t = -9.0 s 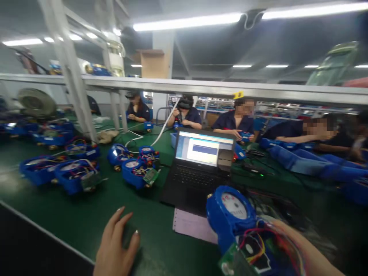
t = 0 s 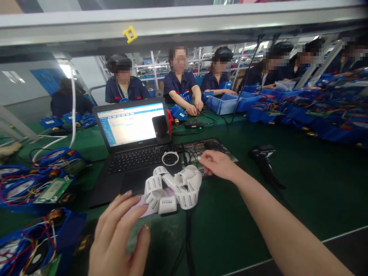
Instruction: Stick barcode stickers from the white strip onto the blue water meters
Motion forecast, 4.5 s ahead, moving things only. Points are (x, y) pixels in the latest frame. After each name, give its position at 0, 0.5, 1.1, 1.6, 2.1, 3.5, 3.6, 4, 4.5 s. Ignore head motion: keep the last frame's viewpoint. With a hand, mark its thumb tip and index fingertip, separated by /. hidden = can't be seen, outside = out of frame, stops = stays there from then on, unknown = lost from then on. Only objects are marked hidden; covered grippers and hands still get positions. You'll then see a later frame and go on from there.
white strip of barcode stickers: (173, 189) (176, 188) (171, 190) (170, 194) (172, 195) (171, 192) (173, 190) (173, 197) (169, 196)
left hand: (141, 223)/(145, 209) (164, 195)/(170, 187) (164, 196)/(163, 183) (155, 202)/(160, 196) (174, 232)/(169, 209) (174, 216)/(174, 200) (172, 213)/(169, 194) (167, 198)/(160, 179) (155, 191)/(144, 173)
right hand: (199, 158)/(202, 163) (187, 173)/(186, 167) (184, 184)/(184, 176) (177, 189)/(174, 180) (184, 177)/(178, 172) (184, 177)/(180, 161) (182, 180)/(178, 163) (181, 191)/(172, 175) (182, 191)/(172, 182)

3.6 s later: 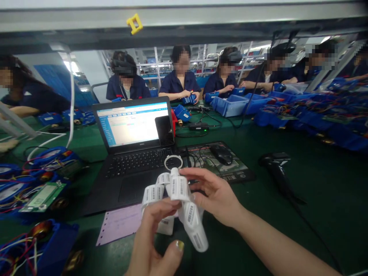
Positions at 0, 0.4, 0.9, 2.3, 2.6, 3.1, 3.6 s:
white strip of barcode stickers: (178, 205) (177, 213) (172, 212) (177, 208) (177, 208) (175, 212) (179, 214)
left hand: (178, 238)/(174, 212) (171, 215)/(162, 191) (157, 208)/(145, 182) (166, 222)/(167, 195) (171, 227)/(174, 199) (164, 220)/(163, 190) (170, 225)/(171, 197)
right hand: (190, 195)/(185, 173) (188, 207)/(178, 188) (187, 205)/(177, 196) (192, 190)/(185, 182) (188, 194)/(187, 182) (189, 199)/(180, 186) (189, 192)/(184, 190)

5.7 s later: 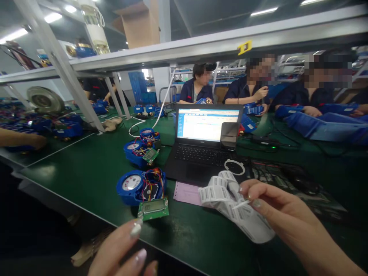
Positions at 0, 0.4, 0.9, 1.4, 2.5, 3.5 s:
blue water meter with green circuit board: (144, 189) (144, 189) (144, 196) (140, 194) (139, 193) (141, 197)
single barcode sticker: (241, 204) (198, 201) (178, 195) (162, 200) (160, 194) (158, 193)
left hand: (137, 241)/(130, 238) (136, 181)/(153, 167) (149, 175)/(146, 185) (150, 173)/(148, 180) (149, 172)/(148, 180) (148, 172)/(145, 181)
right hand: (250, 199)/(251, 202) (201, 192)/(203, 198) (182, 192)/(178, 187) (167, 196)/(168, 195) (163, 189)/(166, 190) (151, 204)/(164, 175)

